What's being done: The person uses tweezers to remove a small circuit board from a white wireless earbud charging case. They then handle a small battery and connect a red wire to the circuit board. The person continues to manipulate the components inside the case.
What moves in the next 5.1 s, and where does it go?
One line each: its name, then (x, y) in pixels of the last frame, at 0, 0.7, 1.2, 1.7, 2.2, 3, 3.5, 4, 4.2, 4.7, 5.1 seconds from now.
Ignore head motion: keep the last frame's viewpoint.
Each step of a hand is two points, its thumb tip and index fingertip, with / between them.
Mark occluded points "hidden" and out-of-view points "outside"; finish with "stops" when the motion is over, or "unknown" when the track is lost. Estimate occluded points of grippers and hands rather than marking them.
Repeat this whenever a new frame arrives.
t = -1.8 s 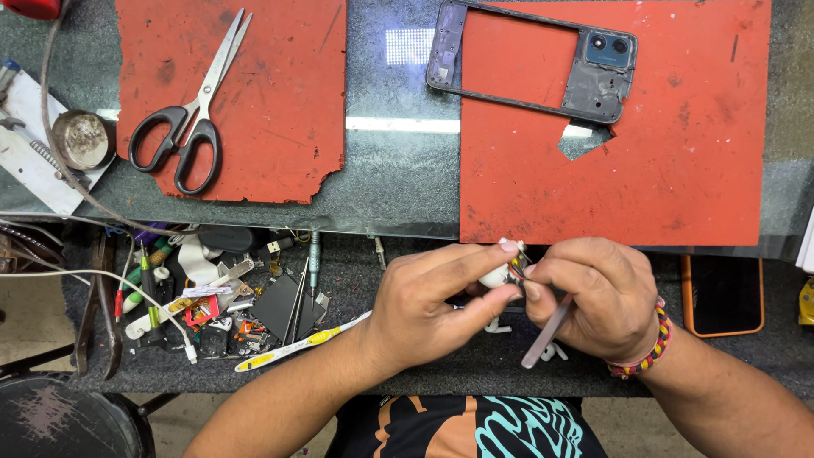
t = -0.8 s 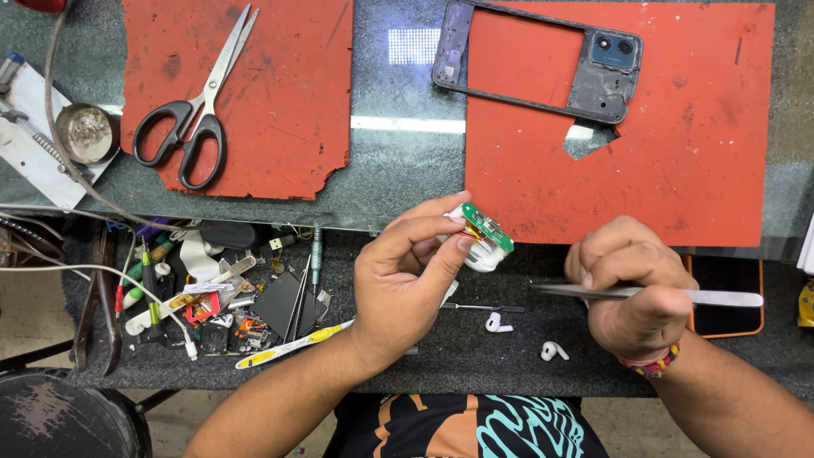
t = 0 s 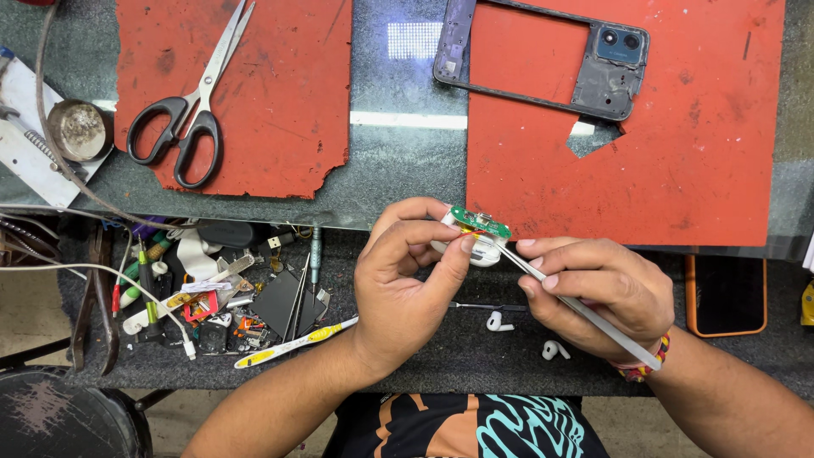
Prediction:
white earbud case with green circuit board: (477, 238) (491, 245) (498, 251) (510, 253) stops
metal tweezers: (575, 304) (581, 303) (582, 315) (586, 327) (598, 319) (573, 324) (571, 321) (568, 320) (568, 320) (574, 320) (577, 320)
left hand: (464, 245)/(458, 234) (481, 254)/(470, 242) (491, 266)/(478, 255) (508, 275)/(493, 263) (516, 275)/(498, 261) (509, 274)/(493, 261) stops
right hand: (524, 283)/(553, 277) (528, 276)/(548, 275) (524, 288)/(550, 286) (521, 301)/(547, 296) (529, 294)/(561, 288) (517, 293)/(545, 294) (516, 289)/(541, 291) (514, 289)/(540, 291) (515, 290)/(540, 291) (516, 289)/(545, 291) (516, 289)/(546, 288)

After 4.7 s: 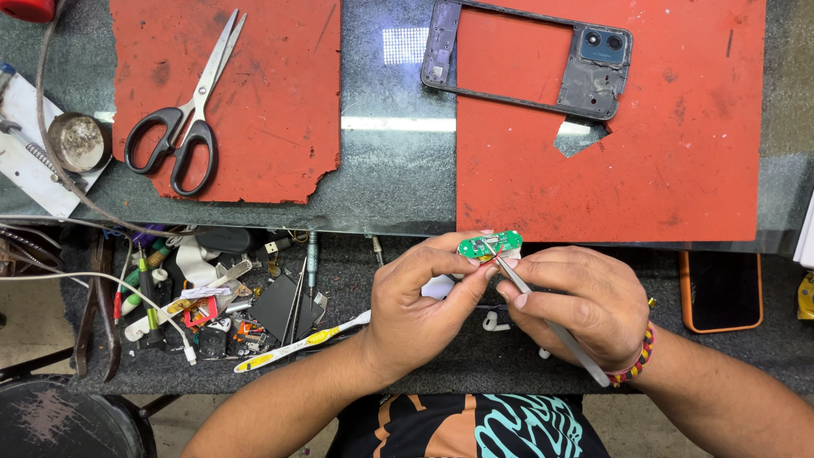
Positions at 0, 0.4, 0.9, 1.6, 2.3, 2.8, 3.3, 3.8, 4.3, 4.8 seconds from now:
metal tweezers: (549, 317) (552, 317) (555, 316) (552, 308) (557, 317) (566, 305) (566, 307) (564, 316) (562, 314) (551, 320)
short red wire: hidden hidden (493, 273) (492, 270) (495, 272) (497, 273) (501, 278) (496, 255) (495, 258) hidden
left hand: (489, 275)/(473, 266) (486, 275)/(474, 265) (469, 274)/(447, 254) (468, 275)/(441, 251) (473, 280)/(444, 256) (474, 280)/(444, 257) (470, 282)/(441, 260) (459, 269)/(432, 248) (462, 269)/(438, 247) (471, 275)/(444, 251)
right hand: (497, 289)/(521, 290) (497, 289)/(522, 287) (501, 290)/(528, 291) (502, 283)/(526, 280) (502, 296)/(519, 293) (513, 287)/(538, 284) (515, 289)/(538, 288) (512, 295)/(532, 297) (508, 293)/(529, 295) (500, 297)/(514, 297)

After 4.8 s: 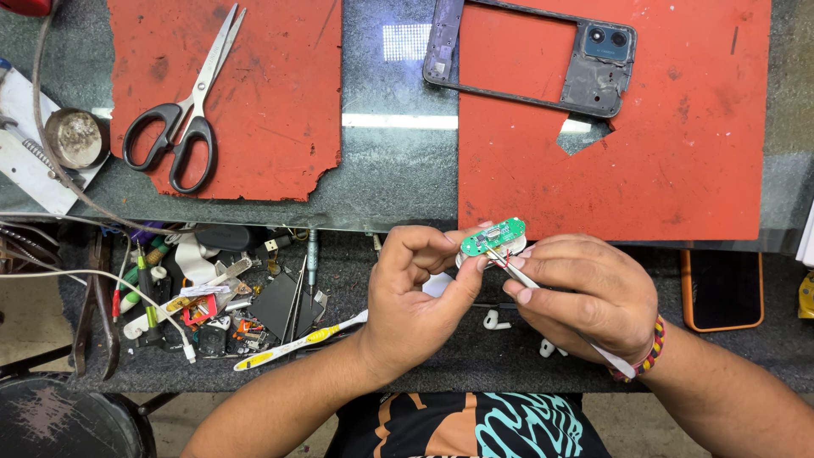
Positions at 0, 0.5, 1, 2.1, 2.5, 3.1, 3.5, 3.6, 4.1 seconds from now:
white earbud case with green circuit board: (492, 243) (497, 246) (500, 248) (509, 246) (510, 247) (506, 235) (510, 230) (514, 230) (522, 240)
metal tweezers: (560, 312) (561, 313) (560, 315) (570, 313) (564, 318) (592, 332) (645, 355) (631, 356) (570, 332)
short red wire: hidden hidden hidden hidden hidden (501, 265) (524, 261) (528, 260) hidden
left hand: (477, 267)/(450, 243) (484, 270)/(457, 246) (486, 272)/(459, 250) (490, 272)/(460, 241) (486, 276)/(460, 248) (477, 255)/(451, 225) (483, 253)/(451, 219) (486, 255)/(454, 218) (489, 264)/(468, 229)
right hand: (507, 289)/(522, 288) (505, 294)/(520, 292) (504, 296)/(518, 294) (512, 288)/(529, 287) (511, 294)/(527, 294) (539, 302)/(557, 304) (606, 315)/(579, 288) (562, 295)/(566, 270) (525, 267)/(538, 252)

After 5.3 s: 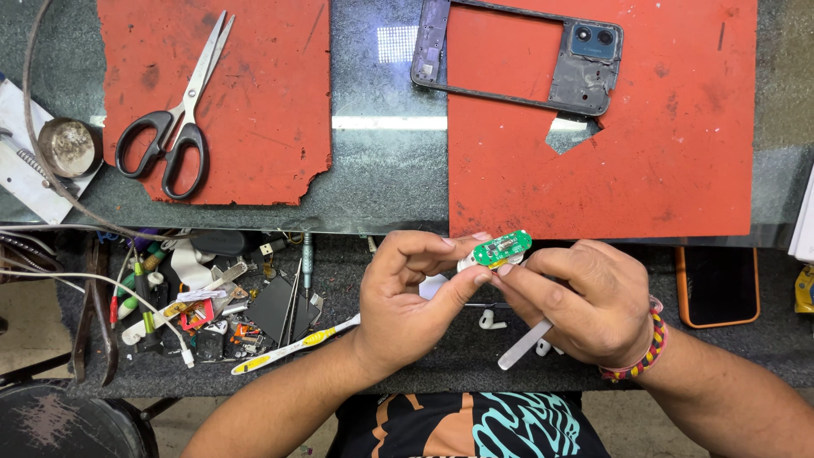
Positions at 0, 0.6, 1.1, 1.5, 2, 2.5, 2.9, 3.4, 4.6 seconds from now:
white earbud case with green circuit board: (500, 251) (506, 260) (499, 255) (480, 239) (479, 237) (496, 242) (501, 246) (499, 239) (481, 228)
metal tweezers: (532, 336) (527, 342) (537, 344) (566, 327) (565, 300) (555, 300) (562, 308) (556, 294) (563, 291)
left hand: (474, 277)/(450, 247) (478, 278)/(454, 248) (470, 271)/(448, 242) (447, 249)/(424, 225) (446, 251)/(420, 224) (477, 279)/(450, 243) (487, 292)/(458, 253) (493, 286)/(463, 250) (458, 259)/(433, 229)
right hand: (498, 280)/(508, 269) (505, 281)/(516, 279) (501, 285)/(521, 278) (516, 260)/(534, 254) (523, 242)/(534, 228) (508, 260)/(525, 241) (503, 270)/(530, 247) (509, 259)/(530, 240) (518, 250)/(530, 236)

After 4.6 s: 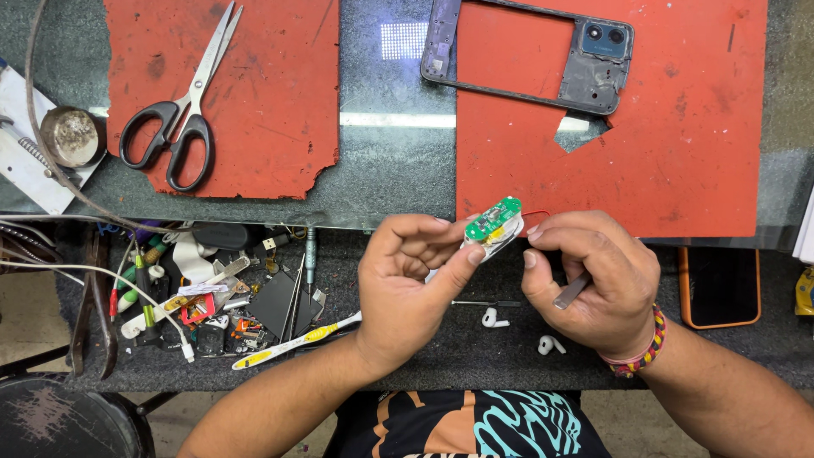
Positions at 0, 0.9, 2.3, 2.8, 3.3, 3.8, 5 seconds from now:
white earbud case with green circuit board: (493, 226) (483, 244) (473, 241) (485, 243) (479, 246) (484, 250) (487, 247)
metal tweezers: (574, 290) (575, 278) (606, 297) (592, 297) (574, 310) (570, 318) (584, 296)
left hand: (469, 257)/(445, 227) (446, 246)/(431, 216) (456, 252)/(436, 211) (475, 264)/(447, 219) (471, 268)/(443, 223) (478, 275)/(452, 231) (478, 274)/(454, 226)
right hand: (529, 249)/(542, 235) (525, 253)/(540, 241) (552, 277)/(581, 273) (535, 272)/(565, 277) (523, 284)/(550, 286) (518, 293)/(544, 297) (531, 280)/(566, 284)

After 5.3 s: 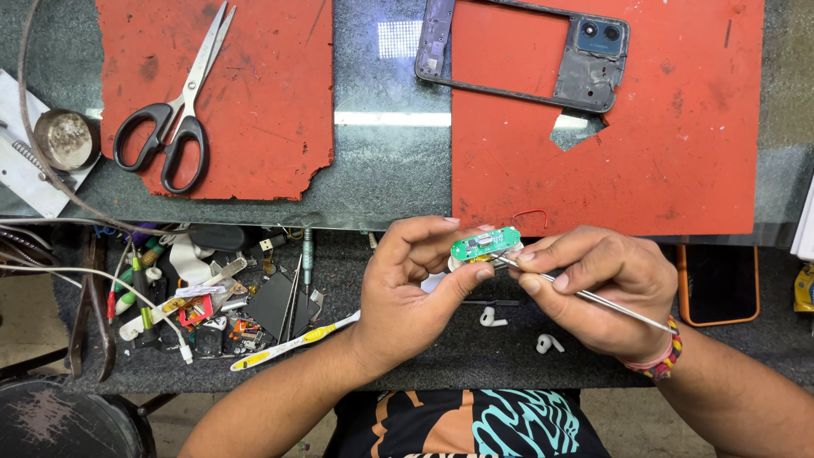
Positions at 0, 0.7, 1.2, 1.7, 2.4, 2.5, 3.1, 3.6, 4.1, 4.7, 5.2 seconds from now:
white earbud case with green circuit board: (486, 248) (488, 252) (489, 256) (491, 255) (490, 248) (480, 242) (475, 240) (475, 234) (475, 240) (474, 247) (474, 250)
metal tweezers: (584, 294) (585, 267) (583, 263) (584, 262) (600, 294) (607, 296) (592, 289) (580, 288) (581, 296) (585, 296) (593, 280)
left hand: (477, 274)/(453, 226) (481, 280)/(456, 231) (481, 286)/(457, 231) (471, 282)/(454, 220) (456, 251)/(446, 211) (446, 246)/(436, 209) (440, 241)/(432, 205) (447, 242)/(434, 196) (447, 246)/(435, 200) (451, 250)/(437, 202) (443, 244)/(439, 202)
right hand: (535, 282)/(567, 287) (548, 266)/(570, 258) (554, 262)/(574, 254) (559, 261)/(577, 251) (562, 278)/(586, 283) (563, 278)/(589, 285) (547, 269)/(577, 279) (534, 271)/(562, 279) (534, 277)/(564, 286) (535, 279)/(563, 286) (553, 274)/(581, 277)

